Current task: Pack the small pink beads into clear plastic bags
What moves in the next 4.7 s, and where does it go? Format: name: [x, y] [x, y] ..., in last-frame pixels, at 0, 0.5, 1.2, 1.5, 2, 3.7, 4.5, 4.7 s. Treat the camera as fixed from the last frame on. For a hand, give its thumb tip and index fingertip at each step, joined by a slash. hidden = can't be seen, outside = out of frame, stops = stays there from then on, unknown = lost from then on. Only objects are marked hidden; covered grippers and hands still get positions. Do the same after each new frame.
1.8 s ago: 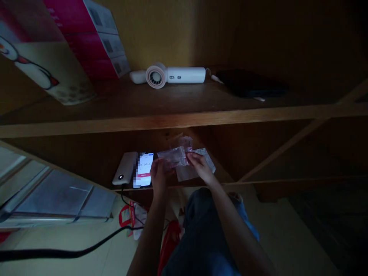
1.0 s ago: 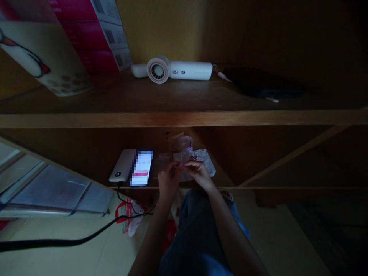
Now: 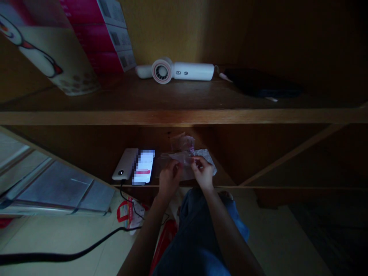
small clear plastic bag: [183, 160] [181, 159] [180, 157] [181, 156] [183, 157] [163, 162] stops
left hand: [180, 166]/[181, 166] [174, 163]/[173, 159] [173, 160]/[171, 157] [172, 160]/[170, 158] [175, 162]/[173, 154] [179, 181]/[167, 167] [179, 159]/[181, 154] [182, 155]/[185, 149]
right hand: [192, 161]/[191, 160] [193, 158]/[193, 160] [188, 160]/[189, 162] [187, 159]/[183, 159] [192, 154]/[185, 155] [195, 152]/[195, 155] stops

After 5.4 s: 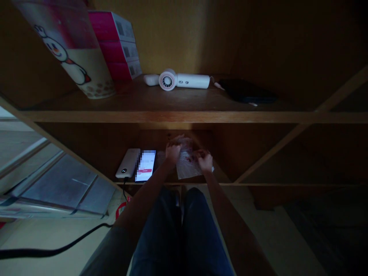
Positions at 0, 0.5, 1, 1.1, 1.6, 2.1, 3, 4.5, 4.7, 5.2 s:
small clear plastic bag: [183, 144] [189, 148] [193, 156] [191, 156] [197, 160] [192, 159] [191, 162] [188, 159] [186, 157] [186, 156]
left hand: [181, 146]/[183, 149] [182, 146]/[182, 146] [186, 151]/[183, 149] [189, 153]/[183, 149] [198, 156]/[195, 157] [190, 158]/[190, 159] [195, 170]/[189, 153] [187, 166]/[181, 151] stops
right hand: [198, 152]/[196, 151] [203, 153]/[202, 152] [202, 156]/[202, 159] [201, 156]/[201, 159] [198, 156]/[197, 157] [193, 157]/[192, 158] [197, 161]/[194, 162] [199, 157]/[194, 157] [195, 154]/[190, 157] [195, 153]/[192, 155]

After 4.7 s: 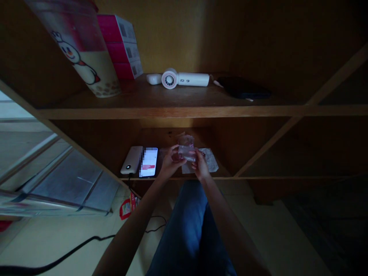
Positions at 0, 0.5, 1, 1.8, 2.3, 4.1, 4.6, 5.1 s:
small clear plastic bag: [187, 153] [187, 152] [191, 150] [189, 150] [182, 147] [176, 149] [168, 154] [167, 155]
left hand: [186, 160]/[179, 146] [187, 160]/[181, 146] [188, 163]/[187, 152] [184, 152]/[186, 149] [176, 152]/[178, 148] [188, 171]/[182, 154] [171, 162]/[165, 152] [170, 160]/[164, 150]
right hand: [196, 150]/[191, 153] [196, 149]/[193, 151] [197, 149]/[194, 154] [191, 147]/[192, 154] [196, 147]/[199, 155] [180, 143]/[178, 146] [171, 153]/[171, 153] [172, 154]/[174, 153]

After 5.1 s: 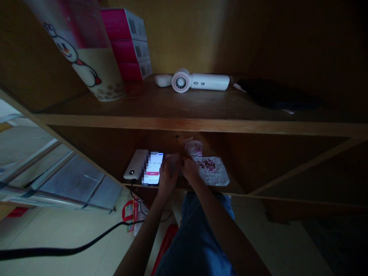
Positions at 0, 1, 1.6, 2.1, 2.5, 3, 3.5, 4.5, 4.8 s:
small clear plastic bag: hidden hidden hidden [193, 146] [193, 145] [192, 153] [193, 162] [192, 163] [194, 161]
left hand: [177, 168]/[170, 157] [174, 166]/[177, 154] [181, 165]/[182, 155] [183, 166]/[181, 154] [183, 166]/[180, 154] [175, 155]/[180, 155] [185, 163]/[185, 163] [188, 162]/[189, 161] [187, 161]/[189, 160]
right hand: [179, 161]/[181, 160] [181, 163]/[177, 159] [186, 156]/[183, 153] [192, 148]/[193, 145] [192, 146]/[190, 145] [204, 157]/[206, 150] [201, 158]/[202, 152] [192, 161]/[190, 161] [200, 160]/[199, 158]

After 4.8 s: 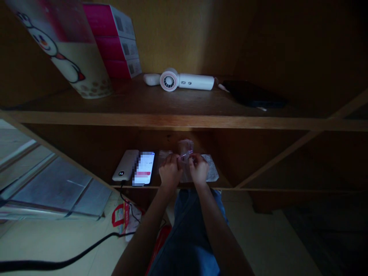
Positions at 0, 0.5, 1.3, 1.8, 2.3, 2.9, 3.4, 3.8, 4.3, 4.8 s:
small clear plastic bag: [185, 159] [182, 157] [179, 154] [181, 155] [187, 152] [184, 151] [183, 151] [185, 154] [170, 147] [166, 159]
left hand: [178, 159]/[179, 158] [176, 162]/[177, 161] [171, 157]/[172, 157] [172, 156]/[172, 151] [178, 159]/[178, 150] [178, 156]/[179, 155] [178, 155]/[182, 150] [181, 154]/[184, 149] [171, 157]/[172, 150] [180, 173]/[171, 159]
right hand: [190, 157]/[189, 156] [188, 157]/[186, 155] [193, 152]/[190, 154] [191, 151]/[185, 153] [193, 151]/[189, 153] [190, 152]/[188, 158] [191, 150]/[189, 157] [191, 151]/[190, 158] [197, 150]/[197, 157] [206, 148]/[205, 156]

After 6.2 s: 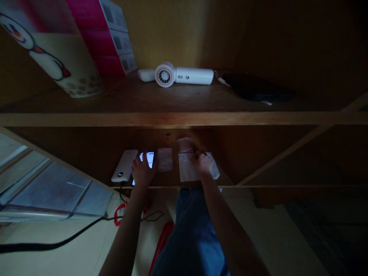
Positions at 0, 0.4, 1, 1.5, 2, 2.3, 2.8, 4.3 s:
left hand: [154, 161]/[145, 151] [152, 162]/[143, 151] [150, 163]/[143, 152] [172, 158]/[174, 149] [173, 161]/[173, 151] [180, 163]/[176, 151] [178, 162]/[176, 151] [177, 162]/[178, 154]
right hand: [196, 155]/[196, 157] [196, 155]/[197, 157] [196, 155]/[197, 157] [196, 156]/[196, 157] [198, 152]/[198, 153] [208, 150]/[203, 152] unknown

